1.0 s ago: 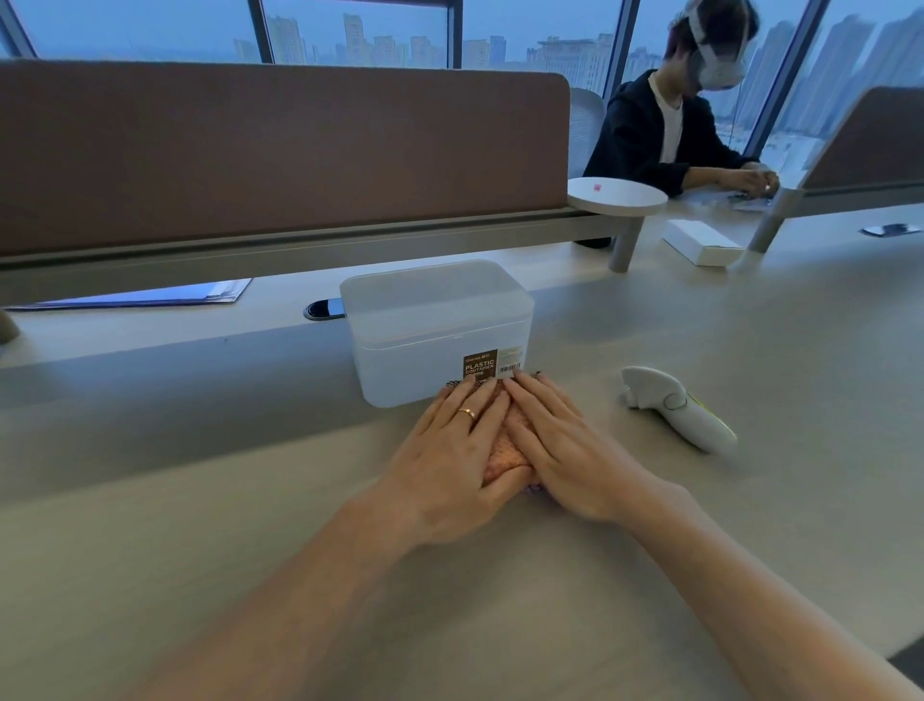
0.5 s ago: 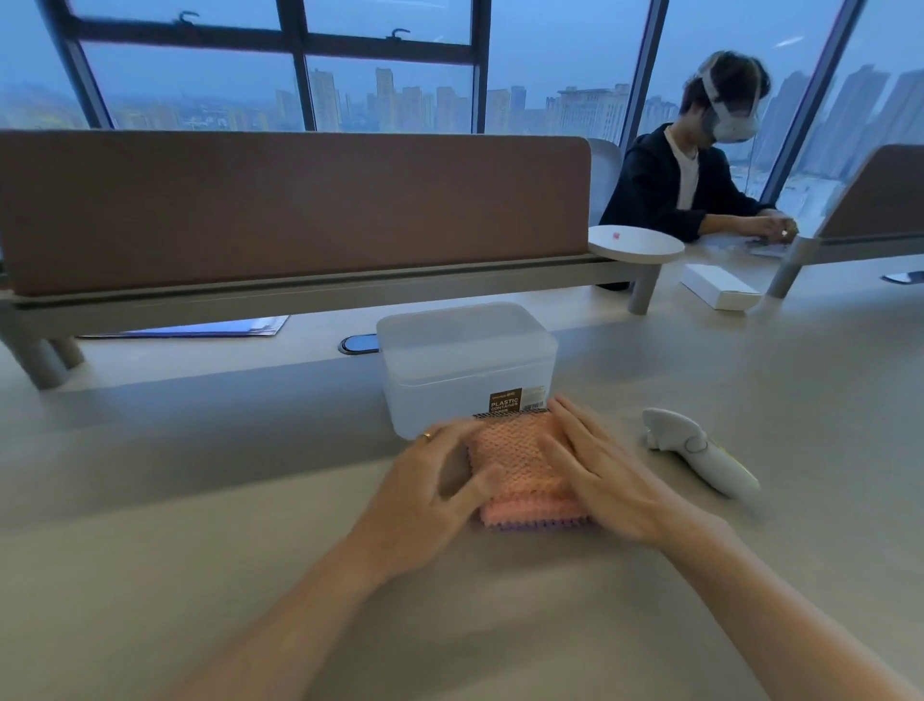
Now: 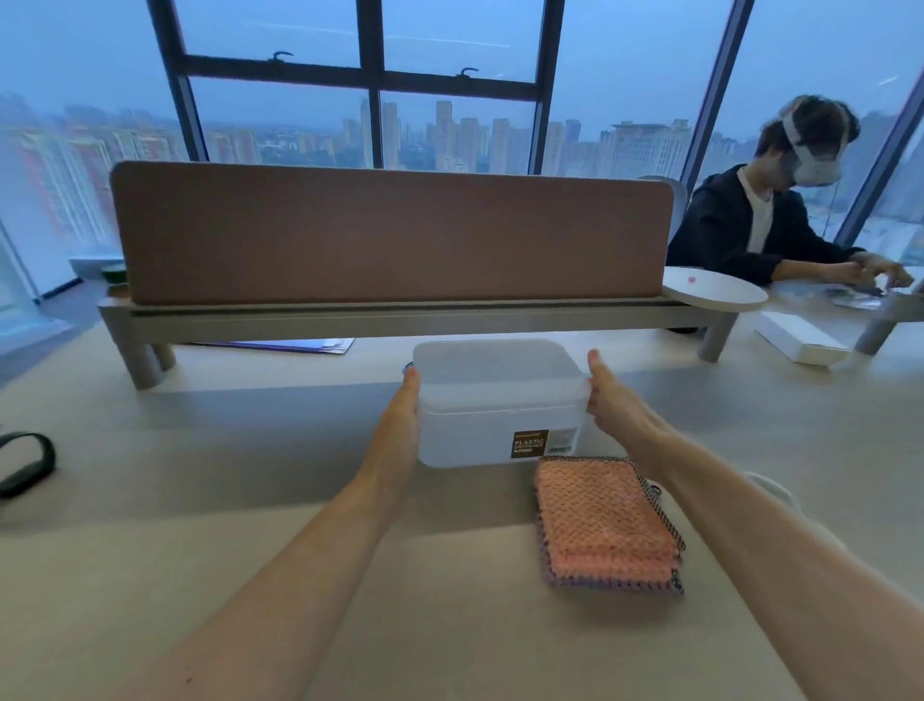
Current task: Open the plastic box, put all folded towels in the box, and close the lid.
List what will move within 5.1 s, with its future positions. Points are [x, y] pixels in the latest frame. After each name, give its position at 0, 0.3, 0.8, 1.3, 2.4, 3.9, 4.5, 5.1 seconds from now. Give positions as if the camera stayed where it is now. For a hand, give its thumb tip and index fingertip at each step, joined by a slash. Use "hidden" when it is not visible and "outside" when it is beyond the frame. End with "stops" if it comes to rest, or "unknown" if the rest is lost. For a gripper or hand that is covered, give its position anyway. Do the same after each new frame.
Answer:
translucent plastic box with hinged lid: [501, 402] [366, 458] [328, 512] [325, 543] [352, 532] [337, 586] stops
stack of folded orange towels: [606, 522] [606, 522] [606, 522] [606, 522] [606, 522] [609, 496] [389, 447] [349, 517]
left hand: [413, 367]/[456, 374] [232, 457]/[281, 428] [194, 501]/[238, 453] [160, 442]/[245, 428] [263, 415]/[257, 390] [621, 483]/[603, 478] [347, 432]/[337, 423] [300, 519]/[279, 442]
right hand: [594, 350]/[558, 390] [483, 420]/[451, 427] [441, 472]/[439, 439] [476, 421]/[450, 404] [446, 393]/[461, 373] [627, 476]/[640, 428] [422, 419]/[469, 363] [369, 507]/[395, 444]

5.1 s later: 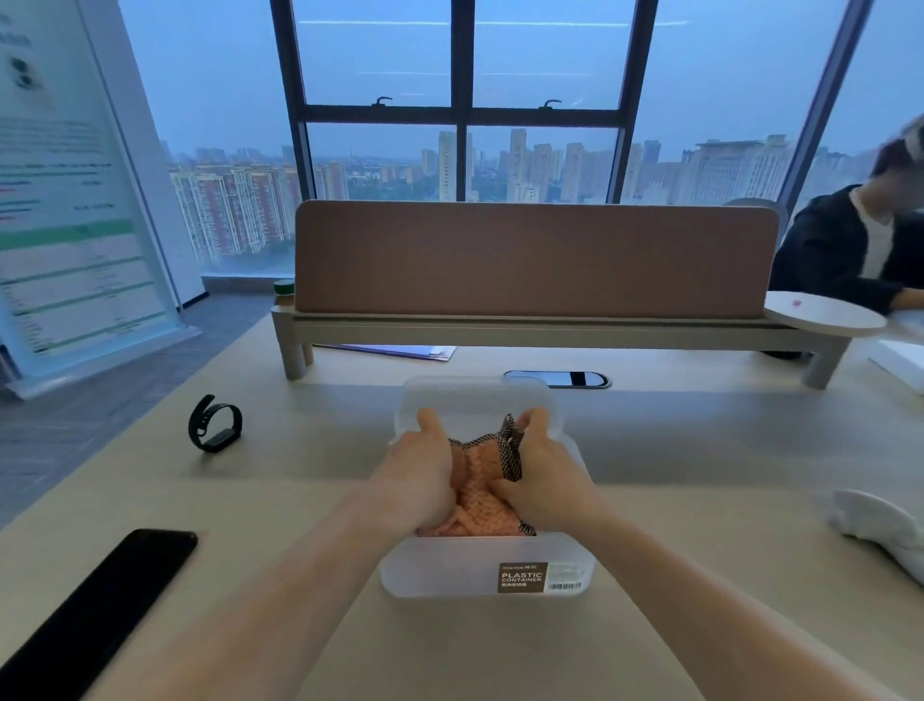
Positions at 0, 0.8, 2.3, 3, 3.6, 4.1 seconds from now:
translucent plastic box with hinged lid: [487, 546] [487, 546] [487, 546] [485, 490] [485, 518] [485, 515]
stack of folded orange towels: [481, 487] [479, 506] [443, 500] [443, 500] [443, 500] hidden
left hand: [442, 485]/[424, 422] [454, 534]/[485, 484] [383, 429]/[408, 438] [374, 361]/[405, 369] [376, 454]/[401, 417] [402, 514]/[394, 448]
right hand: [496, 481]/[517, 432] [493, 537]/[476, 477] [502, 427]/[509, 449] [614, 362]/[555, 405] [597, 430]/[563, 425] [571, 488]/[575, 431]

